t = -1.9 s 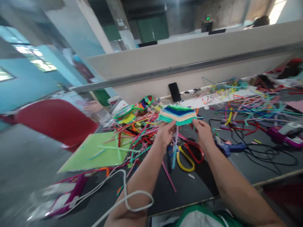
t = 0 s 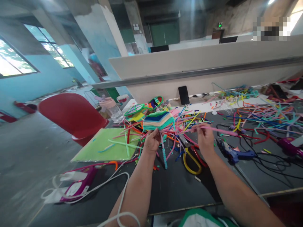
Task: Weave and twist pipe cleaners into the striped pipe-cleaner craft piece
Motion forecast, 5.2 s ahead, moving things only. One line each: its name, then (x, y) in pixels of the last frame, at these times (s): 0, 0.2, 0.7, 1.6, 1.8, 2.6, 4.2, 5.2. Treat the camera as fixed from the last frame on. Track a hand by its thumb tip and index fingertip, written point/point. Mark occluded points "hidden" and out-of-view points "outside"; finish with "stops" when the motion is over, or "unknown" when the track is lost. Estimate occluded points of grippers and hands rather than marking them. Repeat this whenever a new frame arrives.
striped pipe-cleaner craft piece: (159, 121) (162, 121) (171, 123) (175, 123) (176, 123) (171, 122) (189, 130) (166, 121)
pink pipe cleaner: (212, 129) (231, 125) (219, 123) (196, 128) (170, 141) (206, 128) (193, 150) hidden
left hand: (158, 129)/(156, 129) (162, 129)/(159, 131) (169, 131)/(167, 132) (170, 130)/(171, 135) (171, 130)/(174, 131) (168, 129)/(171, 131) (180, 138)/(184, 139) (162, 131)/(162, 131)
right hand: (198, 128)/(198, 127) (219, 121)/(222, 121) (208, 123)/(210, 123) (196, 128)/(199, 128) (187, 132)/(188, 132) (201, 126)/(202, 128) (192, 129)/(193, 130) unknown

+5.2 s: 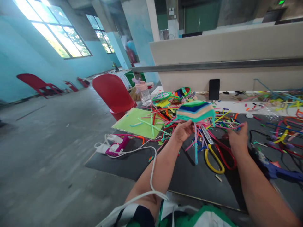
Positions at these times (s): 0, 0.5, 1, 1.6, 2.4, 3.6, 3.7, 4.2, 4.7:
striped pipe-cleaner craft piece: (196, 112) (204, 140) (194, 134) (189, 122) (194, 111) (207, 114) stops
mint green pipe cleaner: hidden hidden hidden (196, 99) (235, 112) (252, 119) (244, 121) (241, 123) (222, 124)
left hand: (191, 120)/(190, 121) (189, 140)/(195, 138) (185, 137)/(187, 134) (184, 130)/(187, 130) (193, 120)/(197, 119) (203, 126)/(201, 124) (204, 126)/(203, 125) (203, 124)/(201, 124) (206, 126)/(204, 126)

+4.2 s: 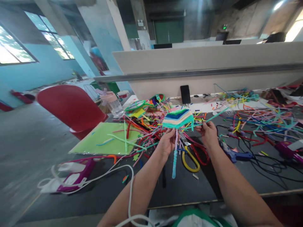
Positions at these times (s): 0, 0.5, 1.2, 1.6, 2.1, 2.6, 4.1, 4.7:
mint green pipe cleaner: (205, 122) (191, 126) (176, 128) (171, 131) (172, 131) (176, 132) (178, 134) (176, 131)
left hand: (175, 129)/(174, 129) (177, 130)/(176, 131) (174, 128)/(173, 127) (175, 128)/(173, 130) (176, 129)/(173, 129) (171, 127)/(169, 130) (180, 133)/(177, 130) (176, 130)/(174, 130)
right hand: (202, 122)/(204, 123) (190, 128)/(193, 128) (202, 123)/(203, 121) unknown

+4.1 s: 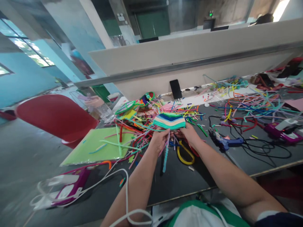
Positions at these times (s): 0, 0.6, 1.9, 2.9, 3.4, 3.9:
striped pipe-cleaner craft piece: (169, 120) (165, 120) (184, 127) (184, 127) (188, 129) (187, 128)
mint green pipe cleaner: (169, 131) (168, 128) hidden (190, 127) stops
left hand: (172, 129)/(169, 127) (167, 127)/(166, 127) (181, 137)/(185, 140) (185, 136)/(183, 136) (188, 140)/(187, 141) (186, 139)/(184, 140)

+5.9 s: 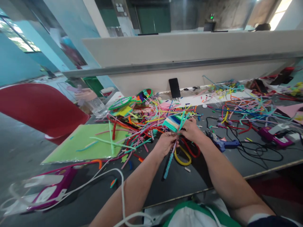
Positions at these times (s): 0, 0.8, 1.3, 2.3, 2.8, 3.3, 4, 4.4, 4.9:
striped pipe-cleaner craft piece: (175, 123) (177, 128) (178, 129) (179, 128) (179, 127) (180, 130) (186, 127) (189, 125) (191, 120)
mint green pipe cleaner: (181, 125) (178, 122) (175, 123) (178, 132) (178, 133) (179, 134) (185, 134) (188, 131) (194, 133)
left hand: (180, 137)/(178, 137) (179, 129)/(177, 129) (177, 130)/(176, 133) (173, 129)/(174, 130) (173, 129)/(174, 130) (170, 127)/(165, 123) (184, 143)/(170, 124) (182, 136)/(169, 118) (171, 121)/(172, 116)

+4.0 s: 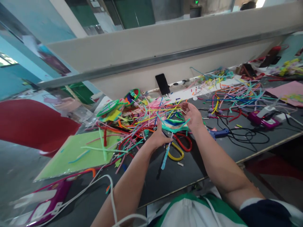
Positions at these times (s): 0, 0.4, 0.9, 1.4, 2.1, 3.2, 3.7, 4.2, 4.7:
striped pipe-cleaner craft piece: (174, 123) (178, 121) (177, 116) (172, 117) (171, 118) (160, 113) stops
mint green pipe cleaner: (174, 131) (178, 127) (182, 128) (176, 131) (174, 131) (167, 123) stops
left hand: (174, 139)/(159, 122) (169, 133)/(157, 117) (156, 120)/(158, 114) (171, 128)/(172, 126) (170, 130)/(170, 130) (161, 122)/(163, 123) (162, 123)/(164, 126) stops
right hand: (189, 104)/(185, 104) (184, 110)/(183, 109) (182, 110)/(181, 110) (178, 111)/(178, 111) (177, 111)/(177, 112) (166, 125)/(167, 125) (170, 122)/(169, 125) (167, 122)/(169, 124) (167, 123)/(168, 125)

